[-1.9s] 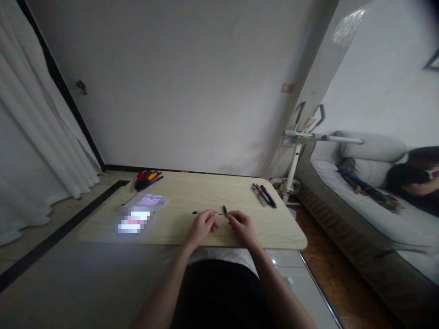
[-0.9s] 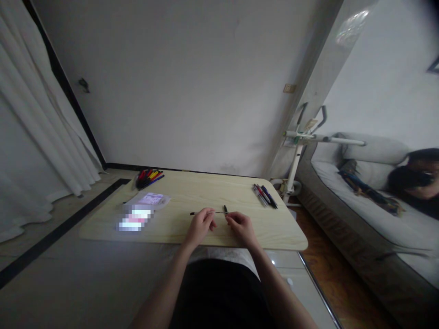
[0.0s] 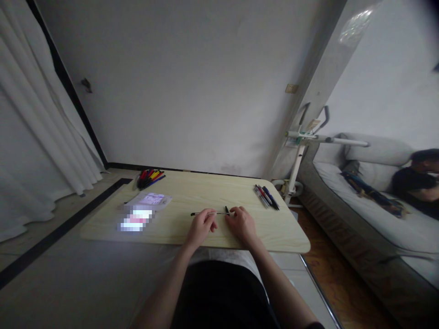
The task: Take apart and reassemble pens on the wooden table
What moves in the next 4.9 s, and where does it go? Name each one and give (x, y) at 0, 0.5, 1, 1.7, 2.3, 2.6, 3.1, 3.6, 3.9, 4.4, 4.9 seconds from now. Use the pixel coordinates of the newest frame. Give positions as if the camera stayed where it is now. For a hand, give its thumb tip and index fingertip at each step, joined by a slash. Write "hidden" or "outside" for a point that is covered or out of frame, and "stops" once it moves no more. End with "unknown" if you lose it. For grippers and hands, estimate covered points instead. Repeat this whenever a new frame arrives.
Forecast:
clear pen barrel with refill: (207, 214) (208, 214) (208, 213) (208, 213) (208, 213) (209, 213) (207, 213) (212, 212) (218, 210) (223, 209) (223, 220)
black pen grip section: (227, 211) (225, 213) (229, 211) (231, 212) (237, 212) (238, 213) (234, 213) (222, 219) (223, 222) (223, 231) (223, 231)
left hand: (216, 215)/(217, 213) (216, 215)/(217, 213) (216, 215)/(217, 214) (216, 215)/(217, 213) (215, 215)/(216, 213) (216, 215)/(217, 213) (215, 215)/(216, 213) (215, 211)/(219, 210) (217, 210)/(223, 208) (167, 217)/(164, 213) (155, 212)/(131, 204)
right hand: (229, 216)/(231, 212) (232, 216)/(231, 215) (234, 216)/(232, 214) (237, 213)/(234, 211) (243, 212)/(240, 210) (244, 214)/(240, 212) (240, 215)/(237, 213) (230, 217)/(228, 212) (221, 213)/(218, 211) (227, 205)/(226, 207) (228, 216)/(226, 217)

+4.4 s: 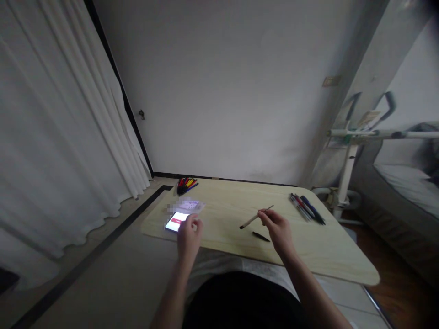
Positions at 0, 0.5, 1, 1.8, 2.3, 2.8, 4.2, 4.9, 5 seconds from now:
clear pen barrel with refill: (255, 218) (256, 229) (245, 233) (244, 232) (245, 233) (244, 233) (243, 220) (233, 219) (234, 222)
left hand: (202, 221)/(200, 216) (192, 215)/(174, 207) (193, 212)/(178, 203) (194, 210)/(182, 205) (189, 209)/(190, 200) (190, 211)/(194, 207) (243, 223)/(247, 219) (236, 222)/(237, 219) (237, 223)/(237, 221)
right hand: (260, 214)/(259, 215) (262, 225)/(259, 226) (248, 227)/(248, 231) (249, 226)/(248, 231) (249, 226)/(248, 231) (249, 226)/(249, 233) (244, 216)/(244, 220) (263, 240)/(259, 235) (262, 239)/(259, 236)

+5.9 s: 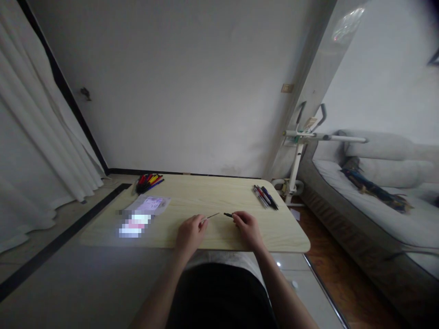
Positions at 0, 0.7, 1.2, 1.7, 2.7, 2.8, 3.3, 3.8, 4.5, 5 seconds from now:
black pen grip section: (229, 215) (233, 212) (235, 214) (234, 215) (232, 217) (232, 217) (230, 218) (226, 220) (223, 221) (223, 223)
left hand: (206, 222)/(206, 221) (212, 221)/(212, 221) (213, 224)/(212, 225) (213, 224)/(213, 226) (213, 225)/(212, 226) (213, 225)/(212, 226) (214, 225)/(214, 226) (213, 226)/(214, 226) (214, 226)/(215, 227) (214, 227)/(213, 230)
right hand: (235, 216)/(232, 216) (242, 212)/(238, 214) (244, 211)/(242, 220) (242, 212)/(240, 222) (241, 213)/(239, 223) (240, 213)/(239, 223) (238, 215)/(237, 223) (233, 220)/(232, 219) (232, 224)/(230, 219) (232, 225)/(229, 222)

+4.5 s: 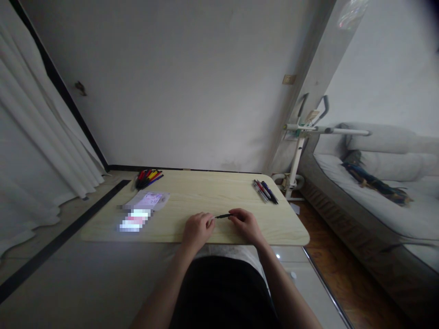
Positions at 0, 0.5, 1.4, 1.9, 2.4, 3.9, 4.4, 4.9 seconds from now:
right hand: (232, 218)/(229, 213) (231, 219)/(229, 216) (231, 220)/(228, 217) (231, 220)/(229, 219) (230, 221)/(228, 219) (228, 219)/(226, 217) (228, 222)/(227, 220) (229, 220)/(227, 223)

